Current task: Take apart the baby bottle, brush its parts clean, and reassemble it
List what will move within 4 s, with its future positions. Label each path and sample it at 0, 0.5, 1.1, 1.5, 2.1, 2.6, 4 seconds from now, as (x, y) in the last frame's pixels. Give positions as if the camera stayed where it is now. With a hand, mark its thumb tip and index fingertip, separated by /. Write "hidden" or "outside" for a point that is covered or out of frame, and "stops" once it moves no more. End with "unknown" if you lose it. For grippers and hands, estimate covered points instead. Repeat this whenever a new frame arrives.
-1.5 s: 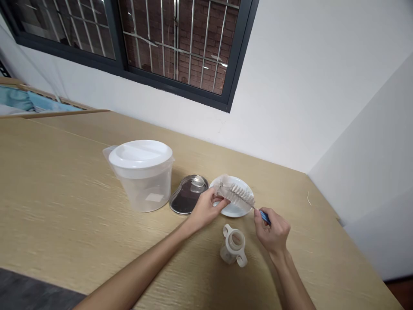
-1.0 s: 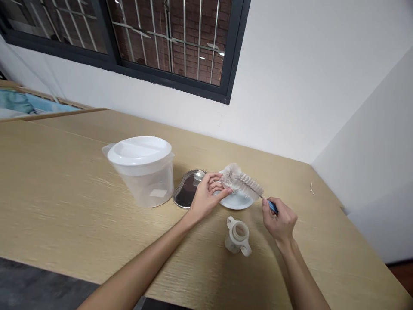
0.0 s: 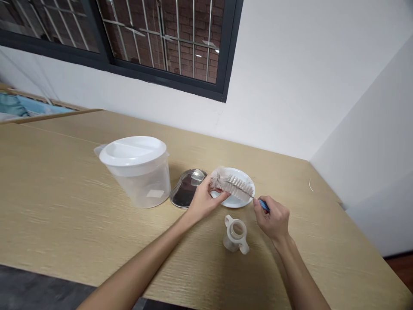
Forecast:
large bottle brush with blue handle: (241, 190) (240, 190) (247, 183) (253, 183) (255, 186) (249, 191) (263, 177)
clear bottle cap: (217, 185) (217, 185) (228, 186) (227, 182) (221, 184) (218, 181) hidden
left hand: (229, 191)/(225, 178) (225, 191)/(221, 185) (230, 193)/(221, 180) (230, 193)/(221, 178) (225, 191)/(220, 178) (217, 176)/(223, 172) (217, 173)/(217, 176)
right hand: (256, 201)/(258, 205) (256, 202)/(256, 207) (262, 199)/(261, 204) (265, 198)/(264, 202) (268, 200)/(267, 203) (265, 200)/(265, 204) (275, 193)/(274, 197)

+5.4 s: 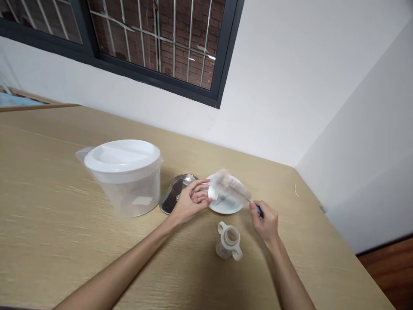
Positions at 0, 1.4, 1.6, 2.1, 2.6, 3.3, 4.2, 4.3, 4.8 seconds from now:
large bottle brush with blue handle: (237, 193) (241, 186) (232, 191) (238, 188) (241, 191) (239, 191) (251, 185) (251, 184) (256, 185)
white screw collar ring: (212, 191) (212, 189) (206, 186) (203, 183) (210, 191) (206, 183) (186, 188) (185, 192) (182, 200)
left hand: (213, 200)/(209, 182) (207, 190)/(210, 181) (203, 185)/(208, 180) (200, 184)/(207, 182) (211, 199)/(207, 180) (202, 182)/(209, 183) (189, 191)/(190, 177) (187, 196)/(188, 183) (188, 199)/(187, 199)
right hand: (252, 204)/(251, 207) (252, 203)/(250, 204) (249, 205)/(247, 206) (251, 204)/(249, 205) (253, 204)/(250, 206) (252, 205)/(250, 206) (261, 199)/(260, 201) (260, 199)/(259, 201) (264, 197)/(263, 200)

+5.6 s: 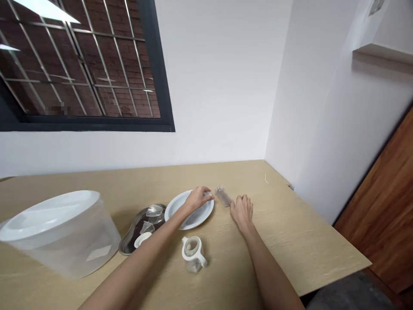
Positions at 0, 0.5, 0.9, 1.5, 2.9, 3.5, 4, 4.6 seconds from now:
large bottle brush with blue handle: (228, 201) (229, 203) (224, 204) (217, 206) stops
clear nipple with straw: (208, 195) (192, 206) (171, 210) (176, 215) (166, 214) (166, 214) (163, 216) (153, 209)
thin wire straw brush: (157, 214) (157, 214) (157, 214) (176, 212) (81, 206) (65, 199) (31, 203) (107, 200)
left hand: (214, 196)/(211, 191) (194, 200)/(191, 195) (171, 209)/(168, 202) (177, 216)/(173, 208) (170, 219)/(161, 209) (170, 218)/(165, 205) (169, 220)/(158, 207) (156, 214)/(148, 206)
right hand: (233, 200)/(238, 201) (237, 196)/(239, 196) (213, 190)/(216, 193) (209, 191)/(209, 198) (166, 191)/(166, 194) (181, 174)/(184, 178) (187, 169)/(189, 174) (155, 197)/(158, 201)

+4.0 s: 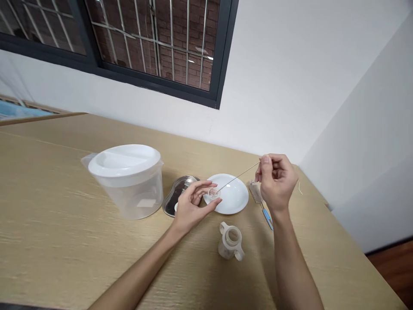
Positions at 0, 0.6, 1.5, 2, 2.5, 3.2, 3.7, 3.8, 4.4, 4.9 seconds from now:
large bottle brush with blue handle: (260, 201) (260, 201) (260, 201) (260, 201) (260, 201) (260, 201) (260, 201) (260, 201) (268, 206) (283, 200)
clear nipple with straw: (212, 194) (206, 184) (186, 172) (190, 184) (189, 186) (190, 193) (191, 194) stops
thin wire straw brush: (237, 177) (218, 176) (257, 165) (255, 166) (253, 166) (244, 175) (234, 189) (229, 190) (232, 196) (232, 196)
left hand: (219, 201)/(211, 184) (212, 192)/(203, 180) (191, 173)/(186, 164) (193, 178)/(189, 174) (192, 179)/(190, 177) (192, 182)/(189, 180) (197, 182)/(199, 178) (196, 185)/(199, 184) (178, 244)/(169, 212) (249, 266)/(230, 215)
right hand: (265, 158)/(262, 164) (219, 176)/(218, 180) (288, 151)/(285, 158) (280, 152)/(276, 159) (278, 153)/(275, 158) (262, 159)/(260, 163) (254, 182)/(250, 185) (248, 188)/(246, 196) (263, 212)/(270, 210) (276, 201)/(275, 201)

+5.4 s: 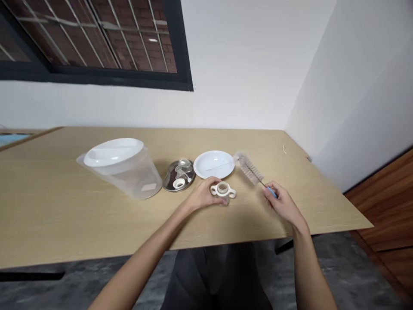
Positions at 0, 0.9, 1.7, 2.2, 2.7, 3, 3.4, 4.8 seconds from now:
large bottle brush with blue handle: (255, 175) (239, 237) outside hidden hidden hidden hidden hidden
baby bottle body with white handles: (223, 192) (208, 199) (191, 258) outside outside outside (144, 276) (191, 211)
left hand: (226, 202)/(222, 184) (200, 205)/(218, 196) (184, 272)/(203, 256) outside outside outside (145, 308)/(149, 266) (197, 217)/(193, 200)
right hand: (264, 188)/(264, 193) (276, 264)/(257, 239) outside/(256, 303) outside outside outside outside unknown

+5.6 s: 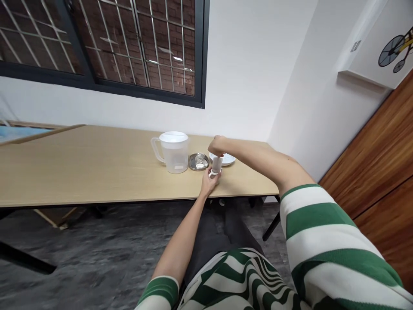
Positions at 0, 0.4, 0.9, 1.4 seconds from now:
large bottle brush with blue handle: hidden (226, 139) (253, 156) (253, 165)

